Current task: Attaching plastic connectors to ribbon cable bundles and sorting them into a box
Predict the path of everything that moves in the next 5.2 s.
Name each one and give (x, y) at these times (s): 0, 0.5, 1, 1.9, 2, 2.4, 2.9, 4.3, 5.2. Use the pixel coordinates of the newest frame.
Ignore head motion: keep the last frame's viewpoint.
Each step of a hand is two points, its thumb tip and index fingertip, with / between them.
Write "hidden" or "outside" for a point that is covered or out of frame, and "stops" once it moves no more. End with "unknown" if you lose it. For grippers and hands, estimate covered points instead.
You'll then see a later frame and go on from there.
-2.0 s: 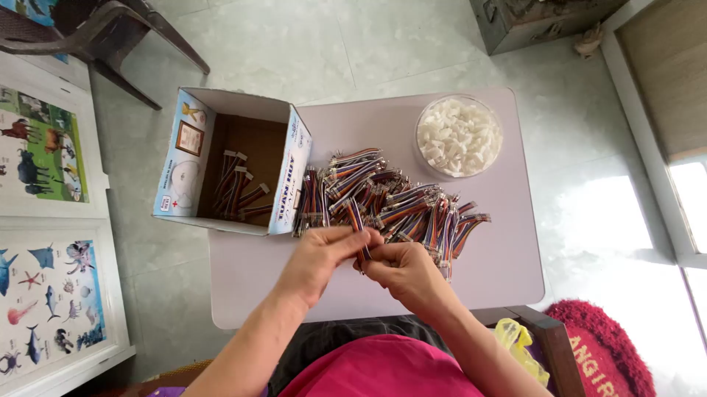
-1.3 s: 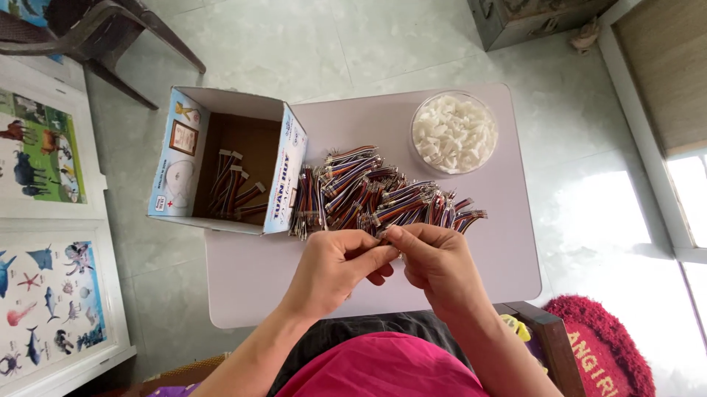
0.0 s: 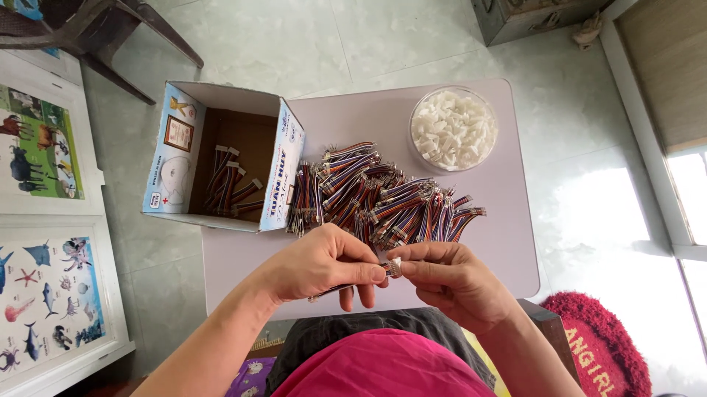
multicolored ribbon cable: (347, 283) (344, 280) (343, 277) (355, 266) (356, 264) (355, 264) (360, 264) (245, 182) (245, 182)
multicolored ribbon cable: hidden hidden hidden hidden hidden hidden hidden (376, 231) (371, 278)
white plastic connector: (395, 265) (393, 264) (393, 263) (385, 263) (385, 260) (383, 261) (378, 259) (250, 155) (250, 155)
left hand: (386, 278)/(382, 293) (383, 279)/(381, 289) (384, 278)/(384, 286) (379, 270)/(369, 289) (379, 268)/(371, 289) (373, 266)/(365, 285) (366, 264)/(352, 284) (397, 257)/(407, 243) (400, 256)/(405, 269)
right hand: (402, 270)/(389, 261) (400, 272)/(388, 260) (399, 271)/(388, 261) (383, 267)/(381, 262) (382, 266)/(379, 261) (379, 264)/(377, 262) (375, 264)/(370, 261) (396, 277)/(413, 299) (401, 236)/(388, 247)

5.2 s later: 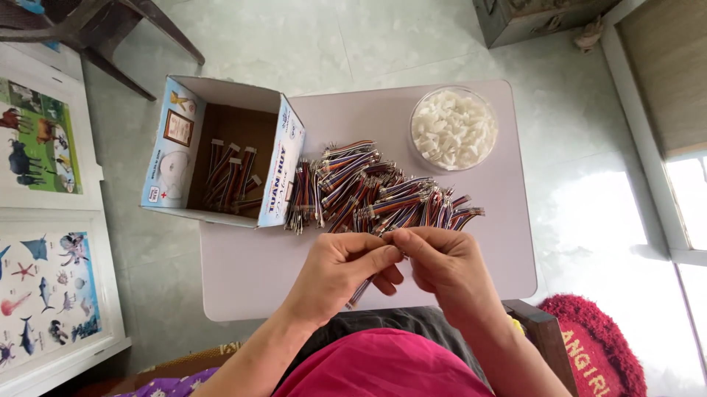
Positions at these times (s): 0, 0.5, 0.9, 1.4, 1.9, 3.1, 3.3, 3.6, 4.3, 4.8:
multicolored ribbon cable: (369, 273) (369, 270) (369, 270) (365, 284) (347, 289) (349, 281) (351, 285) (354, 284) (354, 268) (357, 273)
left hand: (398, 252)/(402, 265) (387, 263)/(396, 262) (393, 273)/(398, 283) (388, 290)/(393, 300) (378, 290)/(375, 301) (378, 286)/(373, 294) (380, 287)/(375, 298) (380, 290)/(379, 297) (377, 284)/(375, 294) (377, 268)/(366, 295)
right hand: (399, 233)/(386, 243) (396, 255)/(383, 237) (396, 252)/(392, 272) (394, 276)/(375, 267) (397, 284)/(384, 272) (395, 282)/(386, 270) (396, 289)/(387, 281) (396, 288)/(387, 280) (381, 276)/(381, 275) (387, 275)/(381, 271)

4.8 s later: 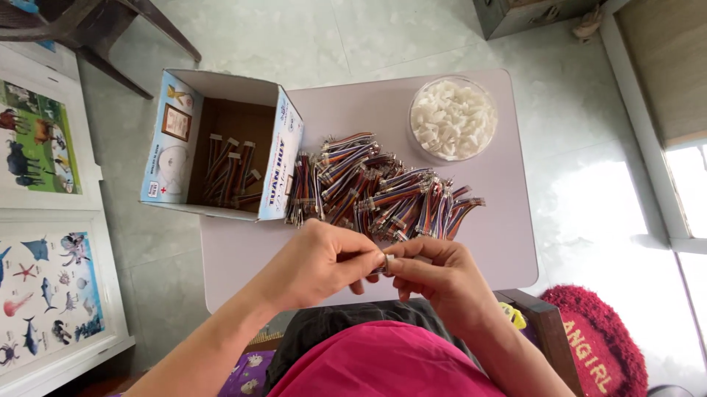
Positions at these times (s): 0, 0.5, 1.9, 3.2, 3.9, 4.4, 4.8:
multicolored ribbon cable: hidden hidden hidden (383, 239) (370, 260) (363, 267) (364, 265)
left hand: (379, 256)/(369, 283) (380, 270)/(361, 294) (367, 199)/(368, 201) (404, 234)/(409, 249) (397, 264)/(401, 278) (397, 268)/(393, 284) (398, 267)/(390, 285)
right hand: (389, 265)/(383, 261) (386, 265)/(383, 259) (398, 225)/(387, 226) (421, 213)/(397, 209) (401, 256)/(388, 248) (415, 262)/(401, 251) (417, 263)/(401, 248)

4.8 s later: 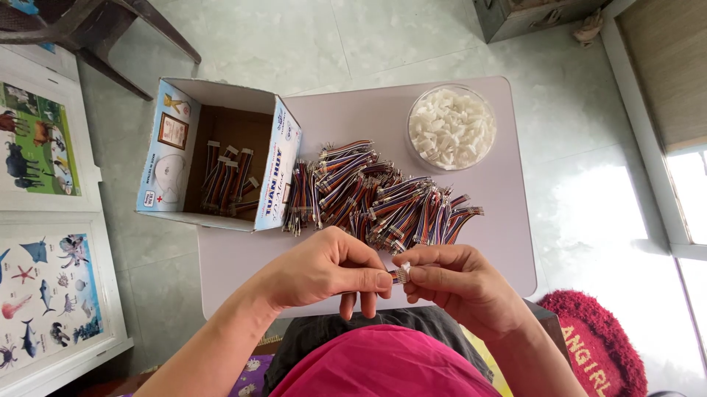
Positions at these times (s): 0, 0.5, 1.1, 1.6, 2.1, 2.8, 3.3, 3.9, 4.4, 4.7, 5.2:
multicolored ribbon cable: (359, 280) (347, 283) (364, 263) (365, 261) (362, 257) (277, 216) (221, 189) stops
multicolored ribbon cable: hidden hidden hidden hidden hidden hidden hidden (383, 205) (386, 282) (374, 278) (372, 275)
white plastic connector: (404, 269) (400, 268) (394, 260) (395, 257) (390, 252) (289, 203) (210, 166) stops
left hand: (393, 284)/(385, 302) (390, 281)/(381, 294) (389, 273)/(382, 292) (382, 269)/(374, 291) (385, 260)/(366, 283) (279, 233)/(309, 193) (371, 217)/(363, 217) (395, 231)/(406, 227) (405, 259)/(420, 260) (402, 259)/(405, 264) (394, 255)/(403, 265)
right hand: (413, 278)/(397, 262) (406, 276)/(394, 263) (394, 265)/(390, 259) (396, 264)/(391, 257) (390, 257)/(386, 253) (410, 240)/(404, 225) (439, 221)/(427, 218) (390, 237)/(386, 243) (418, 228)/(392, 241) (409, 231)/(392, 240) (407, 231)/(402, 262)

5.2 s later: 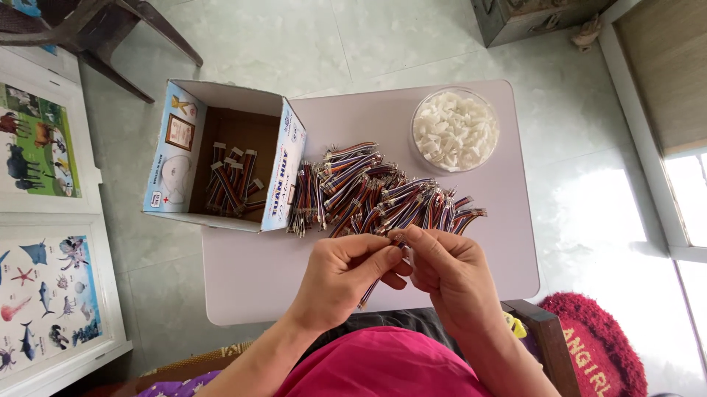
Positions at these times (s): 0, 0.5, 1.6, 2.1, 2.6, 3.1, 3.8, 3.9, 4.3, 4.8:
multicolored ribbon cable: (379, 273) (372, 259) (374, 282) (368, 286) (360, 295) (367, 282) (365, 277) (359, 274) (301, 225) (224, 161)
white plastic connector: hidden (414, 245) (408, 279) (405, 282) (398, 286) (393, 279) (388, 274) (383, 270) (321, 214) (238, 140)
left hand: (401, 254)/(409, 264) (388, 264)/(396, 269) (399, 290)/(396, 304) (394, 298)/(390, 310) (388, 296)/(384, 307) (387, 291)/(386, 308) (379, 279)/(362, 304) (373, 275)/(360, 302) (326, 219)/(333, 213) (379, 269)/(367, 266)
right hand: (413, 230)/(408, 261) (415, 256)/(407, 230) (414, 286)/(401, 273) (411, 289)/(398, 277) (402, 293)/(396, 283) (394, 283)/(391, 276) (383, 280)/(381, 276) (381, 276)/(376, 272) (448, 224)/(438, 219) (375, 257)/(374, 277)

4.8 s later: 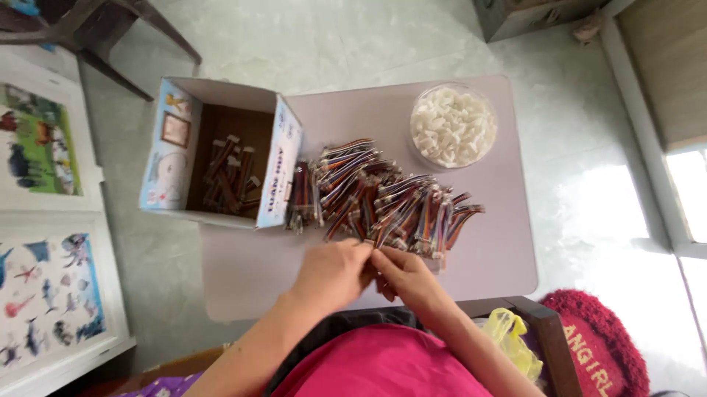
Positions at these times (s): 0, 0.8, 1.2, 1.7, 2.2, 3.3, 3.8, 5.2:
multicolored ribbon cable: (369, 245) (375, 252) (374, 276) (370, 255) (370, 273) (371, 278) (362, 267) (361, 252)
white plastic connector: hidden hidden hidden (397, 245) (396, 263) (397, 266) (400, 267) (394, 253)
left hand: (376, 266)/(364, 263) (374, 228)/(392, 222) (403, 255)/(409, 268) (389, 260)/(397, 269) (391, 279)/(403, 284) (396, 288)/(407, 290) (385, 275)/(383, 289) (390, 260)/(381, 276)
right hand: (372, 253)/(371, 273) (378, 281)/(364, 297) (397, 235)/(390, 249) (404, 256)/(387, 235) (406, 267)/(391, 256) (404, 275)/(390, 265) (408, 273)/(397, 266) (394, 262)/(393, 257)

